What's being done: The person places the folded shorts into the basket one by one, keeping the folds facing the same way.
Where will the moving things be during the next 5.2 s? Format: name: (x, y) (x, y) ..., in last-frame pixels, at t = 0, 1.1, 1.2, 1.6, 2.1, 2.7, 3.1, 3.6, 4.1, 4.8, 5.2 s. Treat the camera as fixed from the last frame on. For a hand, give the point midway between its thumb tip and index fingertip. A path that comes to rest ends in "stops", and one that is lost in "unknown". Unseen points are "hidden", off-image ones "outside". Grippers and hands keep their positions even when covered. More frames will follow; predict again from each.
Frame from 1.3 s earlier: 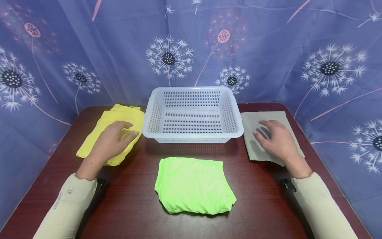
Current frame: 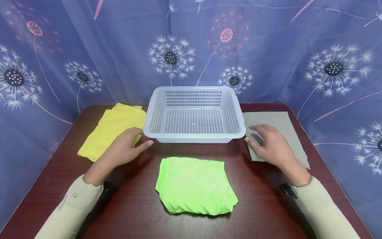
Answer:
left hand: (152, 139) (161, 145) (161, 147) (162, 150) (167, 154) (171, 160) (173, 162) (176, 163) (176, 164) (176, 167) (176, 169)
right hand: (251, 133) (238, 142) (237, 142) (235, 146) (231, 150) (227, 154) (224, 158) (220, 164) (219, 168) stops

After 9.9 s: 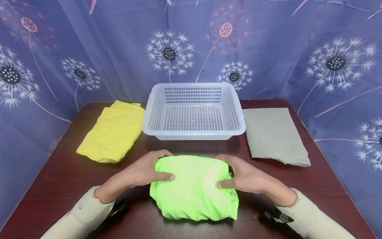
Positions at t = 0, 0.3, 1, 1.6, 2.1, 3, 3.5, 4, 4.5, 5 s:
neon green folded shorts: (195, 188) (194, 187) (194, 184) (194, 182) (194, 178) (197, 169) (197, 163) (198, 157) (198, 150) (197, 143)
left hand: (177, 170) (177, 168) (177, 166) (176, 162) (176, 159) (177, 148) (178, 142) (180, 136) (179, 130) (180, 123)
right hand: (216, 171) (214, 173) (215, 170) (215, 168) (216, 166) (217, 150) (218, 150) (220, 143) (220, 137) (221, 125)

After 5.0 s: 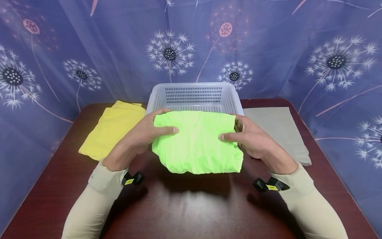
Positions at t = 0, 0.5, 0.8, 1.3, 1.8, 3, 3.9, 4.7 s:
neon green folded shorts: (197, 142) (197, 135) (196, 132) (195, 128) (195, 123) (195, 113) (193, 109) (193, 108)
left hand: (180, 122) (181, 120) (181, 117) (181, 112) (181, 107) (179, 103) (177, 99) (176, 97)
right hand: (221, 125) (222, 118) (222, 116) (221, 112) (218, 110) (218, 102) (215, 99) (214, 99)

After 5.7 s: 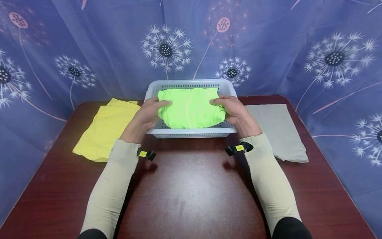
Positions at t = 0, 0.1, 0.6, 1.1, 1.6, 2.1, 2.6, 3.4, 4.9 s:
neon green folded shorts: (191, 108) (191, 108) (191, 110) (190, 112) (190, 114) (191, 114) (191, 115) stops
left hand: (169, 99) (171, 100) (174, 103) (175, 106) (176, 108) (176, 108) (175, 109) (174, 108) (172, 107)

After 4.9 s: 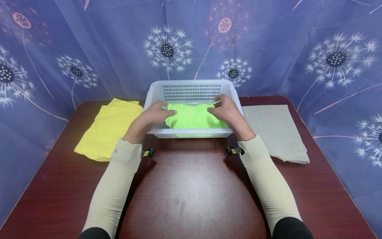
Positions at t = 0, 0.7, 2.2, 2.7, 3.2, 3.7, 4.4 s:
left hand: (173, 107) (173, 107) (175, 115) (172, 120) (168, 124) (166, 130) (164, 134)
right hand: (213, 105) (216, 104) (222, 105) (227, 105) (235, 108) (244, 109) (256, 113)

